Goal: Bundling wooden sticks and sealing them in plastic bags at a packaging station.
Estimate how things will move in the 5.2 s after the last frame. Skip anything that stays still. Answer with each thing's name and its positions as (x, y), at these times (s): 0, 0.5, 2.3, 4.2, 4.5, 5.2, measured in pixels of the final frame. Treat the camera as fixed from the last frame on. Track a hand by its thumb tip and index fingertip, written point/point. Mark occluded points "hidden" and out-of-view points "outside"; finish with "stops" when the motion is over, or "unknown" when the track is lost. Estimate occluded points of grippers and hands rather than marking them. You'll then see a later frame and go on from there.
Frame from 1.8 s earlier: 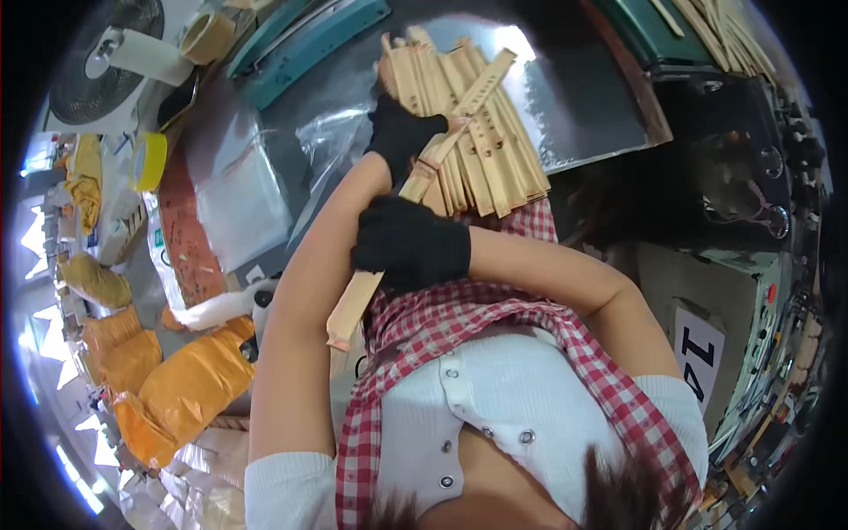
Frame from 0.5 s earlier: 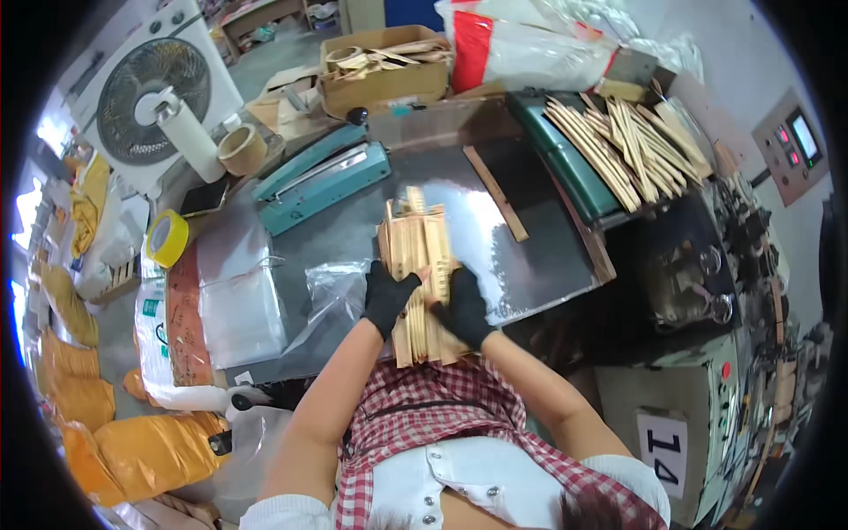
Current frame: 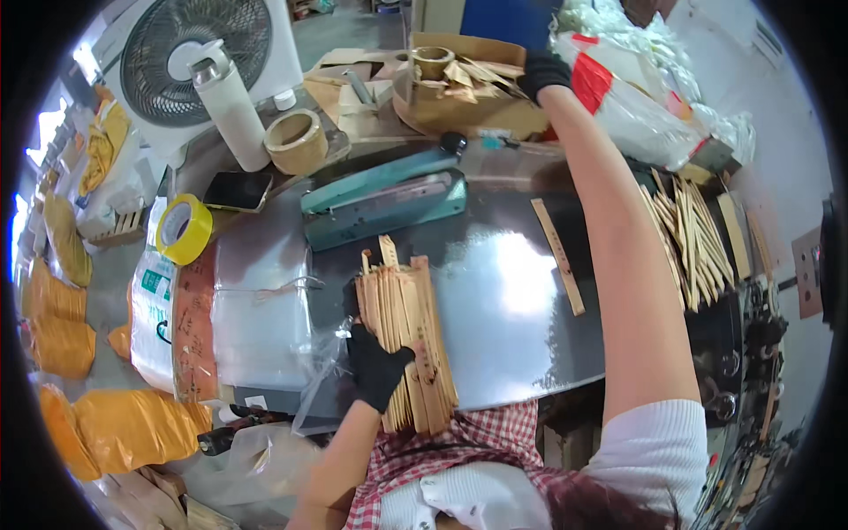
bundle of paper-wrapped sticks: (404, 342) (402, 345) (436, 338) (452, 444) (438, 426) (411, 424)
small clear plastic bag: (326, 371) (326, 371) (326, 371) (383, 353) (421, 374) (410, 420)
left hand: (411, 347)/(363, 320) (415, 351)/(359, 323) (449, 395)/(399, 296) (418, 393)/(434, 360) (403, 426)/(401, 416) (393, 481)/(393, 468)
right hand: (515, 69)/(519, 59) (546, 96)/(549, 94) (452, 406)/(459, 277) (408, 341)/(372, 315) (419, 382)/(414, 349) (457, 473)/(460, 460)

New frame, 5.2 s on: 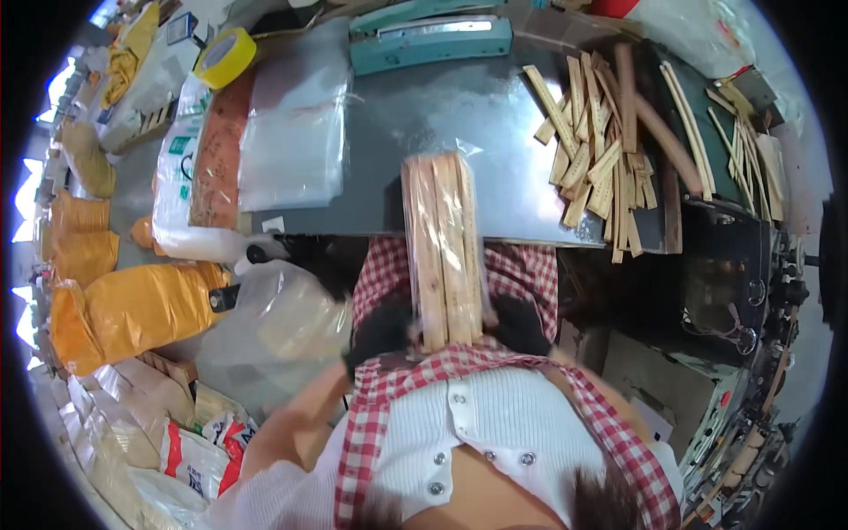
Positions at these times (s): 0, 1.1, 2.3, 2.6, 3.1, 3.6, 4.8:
bundle of paper-wrapped sticks: (444, 252) (469, 173) (450, 99) (455, 109) (329, 145) (305, 330) hidden
small clear plastic bag: (444, 245) (463, 158) (452, 107) (456, 114) (341, 139) (307, 329) hidden
large translucent carrier bag: (278, 325) (278, 325) (278, 325) (278, 325) (278, 325) (281, 337) (221, 297)
left hand: (412, 320)/(415, 305) (435, 100)/(443, 100) (424, 64)/(444, 71) (420, 156)/(407, 146) (231, 327)/(208, 325) (262, 370)/(245, 353) (271, 192)/(262, 187)
right hand: (483, 317)/(489, 303) (487, 136)/(485, 73) (499, 14)/(510, 3) (496, 19)/(515, 1) (352, 140)/(342, 131) (329, 320)/(311, 314) (301, 126)/(305, 127)

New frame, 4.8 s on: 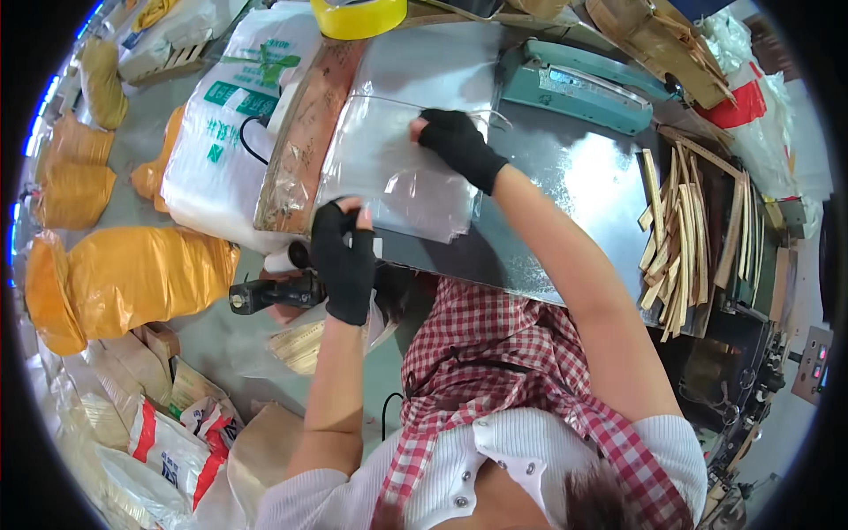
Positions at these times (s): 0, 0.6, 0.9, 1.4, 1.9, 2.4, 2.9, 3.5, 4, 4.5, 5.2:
small clear plastic bag: (404, 166) (407, 164) (401, 151) (425, 200) (408, 150) (426, 148) (244, 105) (538, 176) (528, 179) stops
bundle of paper-wrapped sticks: (678, 238) (678, 238) (678, 238) (678, 238) (678, 238) (678, 238) (678, 238) (678, 238) (658, 256) (657, 239) (625, 271)
left hand: (371, 209)/(357, 197) (398, 176)/(375, 172) (346, 171)/(357, 165) (396, 147)/(407, 161) (378, 170)/(345, 152) (385, 130)/(385, 125) (173, 70)/(174, 42) (552, 128)/(560, 105) (644, 218)/(631, 184) (691, 223)/(655, 178) (641, 255)/(626, 233)
right hand: (417, 131)/(418, 132) (437, 136)/(437, 140) (450, 120)/(454, 111) (428, 158)/(439, 153) (448, 106)/(448, 112) (399, 214)/(399, 185) (380, 221)/(384, 167) (689, 185)/(705, 178) (683, 132)/(686, 126) (700, 204)/(704, 209) (650, 278)/(637, 249)

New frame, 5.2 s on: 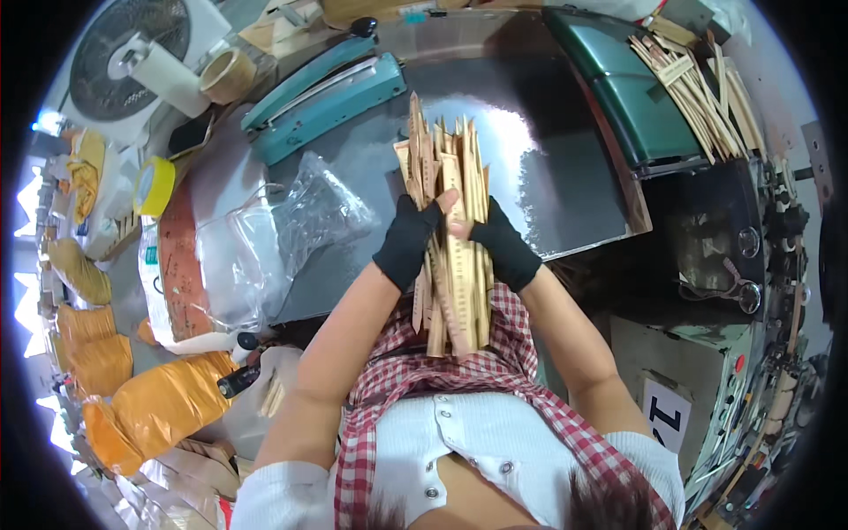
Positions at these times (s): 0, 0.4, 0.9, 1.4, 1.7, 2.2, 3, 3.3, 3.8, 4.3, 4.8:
small clear plastic bag: (315, 219) (315, 219) (315, 219) (315, 219) (315, 219) (315, 219) (315, 219) (329, 197) (342, 180) (345, 197) (347, 225)
bundle of paper-wrapped sticks: (448, 232) (434, 262) (454, 121) (460, 139) (461, 118) (413, 268) (416, 302) (434, 285) (418, 308) (372, 259) (378, 297)
left hand: (453, 205)/(443, 190) (439, 251)/(426, 221) (451, 226)/(376, 100) (448, 227)/(359, 86) (464, 101)/(372, 48) (401, 203)/(408, 154) (400, 250)/(415, 231) (343, 183)/(323, 178) (398, 267)/(417, 248) (345, 274)/(357, 256) (341, 291)/(335, 284)
right hand: (458, 227)/(450, 201) (449, 255)/(449, 242) (464, 229)/(483, 112) (466, 222)/(448, 120) (492, 74)/(435, 77) (396, 217)/(417, 81) (421, 237)/(393, 210) (439, 217)/(414, 194) (382, 219)/(357, 195) (365, 228)/(374, 226) (415, 268)/(407, 245)

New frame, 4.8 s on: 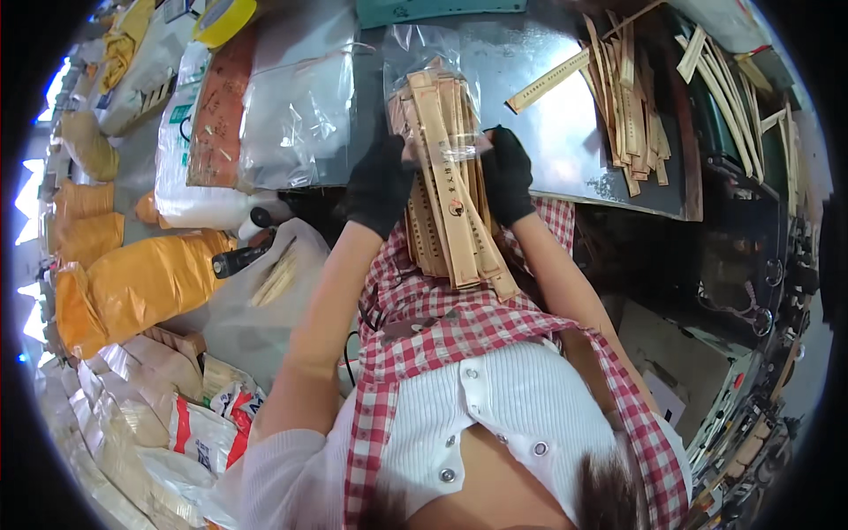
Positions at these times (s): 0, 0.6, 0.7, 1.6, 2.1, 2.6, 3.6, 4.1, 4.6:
teal heat sealer: (440, 9) (440, 9) (440, 9) (440, 9) (440, 9) (440, 9) outside outside outside
small clear plastic bag: (435, 99) (465, 39) (468, 56) outside (495, 46) (377, 109) (451, 49) (449, 51) (188, 173)
bundle of paper-wrapped sticks: (448, 179) (475, 23) (474, 40) (493, 5) (490, 62) (398, 109) (451, 51) (451, 55) (185, 175)
left hand: (405, 165)/(399, 156) (352, 17)/(329, 22) (381, 8)/(355, 6) outside outside (434, 101)/(439, 83) (423, 40)/(422, 40) (437, 82)/(429, 74) (226, 298)/(213, 301)
right hand: (488, 166)/(488, 140) (576, 52)/(559, 12) (572, 18)/outside unknown

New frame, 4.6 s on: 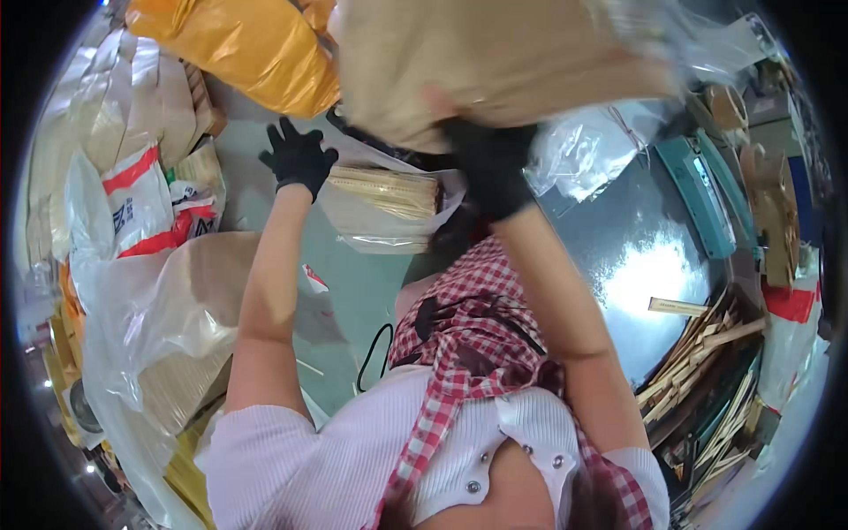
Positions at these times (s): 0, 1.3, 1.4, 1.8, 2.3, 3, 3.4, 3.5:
small clear plastic bag: hidden (573, 144) (646, 180) (699, 271) (653, 248) (600, 255) (599, 187) (611, 211)
small bunch of paper-wrapped sticks: hidden hidden hidden hidden hidden (734, 437) (725, 419) (734, 408)
left hand: (321, 146)/(304, 133) (568, 177)/(554, 148) (631, 219)/(642, 116) (662, 248)/(668, 240) (621, 253)/(629, 241) (640, 228)/(649, 226) (644, 245)/(654, 228) (645, 255)/(654, 239)
right hand: (432, 125)/(466, 85) (613, 194)/(605, 192) (680, 239)/(676, 235) (735, 296)/(725, 293) (662, 278)/(658, 276) (607, 287)/(606, 279) (721, 393)/(732, 391) (735, 385)/(742, 385)

